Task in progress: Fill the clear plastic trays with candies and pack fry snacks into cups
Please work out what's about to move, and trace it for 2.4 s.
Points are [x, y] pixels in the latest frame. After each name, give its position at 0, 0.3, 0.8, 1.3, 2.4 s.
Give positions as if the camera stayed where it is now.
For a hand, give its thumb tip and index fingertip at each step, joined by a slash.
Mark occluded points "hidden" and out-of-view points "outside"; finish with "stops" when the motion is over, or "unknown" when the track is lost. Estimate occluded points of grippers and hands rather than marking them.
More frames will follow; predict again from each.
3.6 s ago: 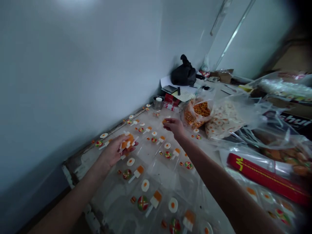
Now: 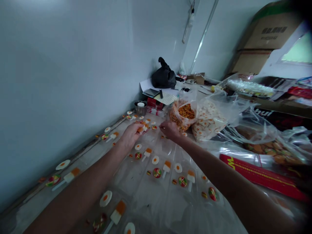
handful of orange-and-white popsicle candies: [141, 129] [146, 128] [155, 129] [157, 135] [172, 141]
left hand: [145, 126]/[144, 122] [148, 124]/[146, 120] [159, 126]/[155, 121] [161, 133]/[158, 127] [175, 138]/[175, 129]
right hand: [161, 128]/[159, 129] [158, 127]/[158, 129] [181, 131]/[181, 132] [176, 132]/[177, 132] [196, 137]/[196, 134]

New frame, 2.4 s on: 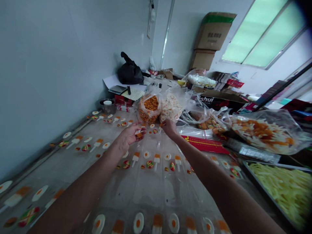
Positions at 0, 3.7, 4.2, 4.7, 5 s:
handful of dark brown gummy candies: hidden hidden hidden [194, 110] [209, 126]

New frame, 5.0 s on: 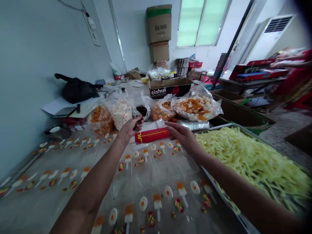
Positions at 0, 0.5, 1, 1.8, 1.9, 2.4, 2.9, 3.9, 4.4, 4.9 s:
handful of dark brown gummy candies: [138, 124] [143, 159] [147, 149] [139, 155] [131, 156] [113, 164] [118, 177] [79, 195] [88, 181] [82, 190]
left hand: [144, 116]/[142, 120] [151, 156]/[150, 160] [154, 149]/[155, 147] [143, 146]/[141, 147] [135, 147]/[135, 149] [116, 155]/[118, 159] [126, 167]/[128, 171] [87, 181]/[94, 183] [97, 176]/[101, 173] [90, 190]/[97, 185]
right hand: [169, 128]/[166, 126] [152, 159]/[153, 157] [176, 143]/[175, 143] [153, 142]/[155, 141] [154, 144]/[158, 143] [148, 158]/[152, 160] [148, 182]/[146, 185] [133, 170]/[130, 171] [120, 159]/[123, 159] [96, 184]/[91, 186]

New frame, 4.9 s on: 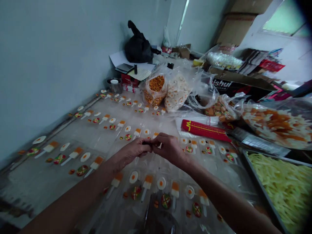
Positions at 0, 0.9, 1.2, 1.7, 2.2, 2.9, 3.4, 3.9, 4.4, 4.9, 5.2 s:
handful of dark brown gummy candies: [145, 147] [134, 138] [115, 133] [120, 135] [134, 115] [109, 116] [117, 111] [121, 113] [120, 110] [120, 107] [124, 111]
left hand: [153, 151]/[157, 150] [142, 132]/[141, 131] [127, 126]/[125, 127] [127, 127]/[128, 126] [141, 111]/[142, 110] [117, 110]/[115, 111] [124, 105]/[122, 106] [127, 107]/[126, 106] unknown
right hand: [153, 147]/[150, 148] [149, 129]/[148, 128] [148, 130]/[146, 129] [154, 124]/[151, 123] [159, 109]/[158, 109] [139, 116]/[138, 116] [142, 105]/[143, 106] [125, 105]/[125, 106] [121, 102]/[122, 102] [128, 96]/[133, 98] [127, 100]/[132, 101]

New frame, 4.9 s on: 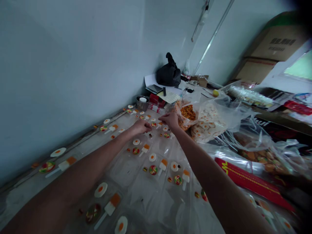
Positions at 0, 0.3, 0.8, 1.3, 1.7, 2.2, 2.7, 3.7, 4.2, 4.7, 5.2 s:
handful of dark brown gummy candies: [147, 127] [150, 132] [143, 125] [125, 125] [123, 127] [126, 121] [118, 122] [99, 125] [95, 126] [91, 128] [69, 149]
left hand: [152, 131]/[152, 131] [149, 136]/[152, 135] [151, 124]/[150, 126] [134, 121]/[131, 122] [130, 122]/[129, 122] [132, 118]/[131, 118] unknown
right hand: [157, 117]/[161, 119] [153, 120]/[158, 122] [156, 126]/[155, 125] [153, 136]/[149, 135] [151, 132]/[148, 131] [147, 114]/[145, 113] [133, 123]/[131, 123] [135, 108]/[133, 108] [121, 110]/[121, 111] [103, 113]/[103, 113] [113, 125]/[109, 125]

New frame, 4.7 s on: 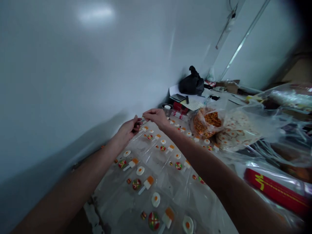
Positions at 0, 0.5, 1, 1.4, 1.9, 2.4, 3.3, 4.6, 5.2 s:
handful of dark brown gummy candies: [136, 126] [122, 139] [129, 138] [149, 160] [138, 155] [129, 154] [146, 152] [155, 154] [165, 152]
left hand: [138, 119]/[138, 120] [128, 134]/[130, 133] [133, 129]/[133, 131] [153, 145]/[150, 151] [142, 146]/[144, 145] [134, 144]/[134, 145] [152, 141]/[151, 142] [154, 145]/[160, 145] [164, 143]/[170, 144]
right hand: [145, 116]/[144, 116] [145, 126]/[143, 126] [145, 121]/[146, 123] [152, 150]/[150, 147] [158, 134]/[158, 135] [153, 130]/[157, 135] [154, 140]/[152, 139] [165, 147]/[164, 147] [189, 161]/[184, 158]

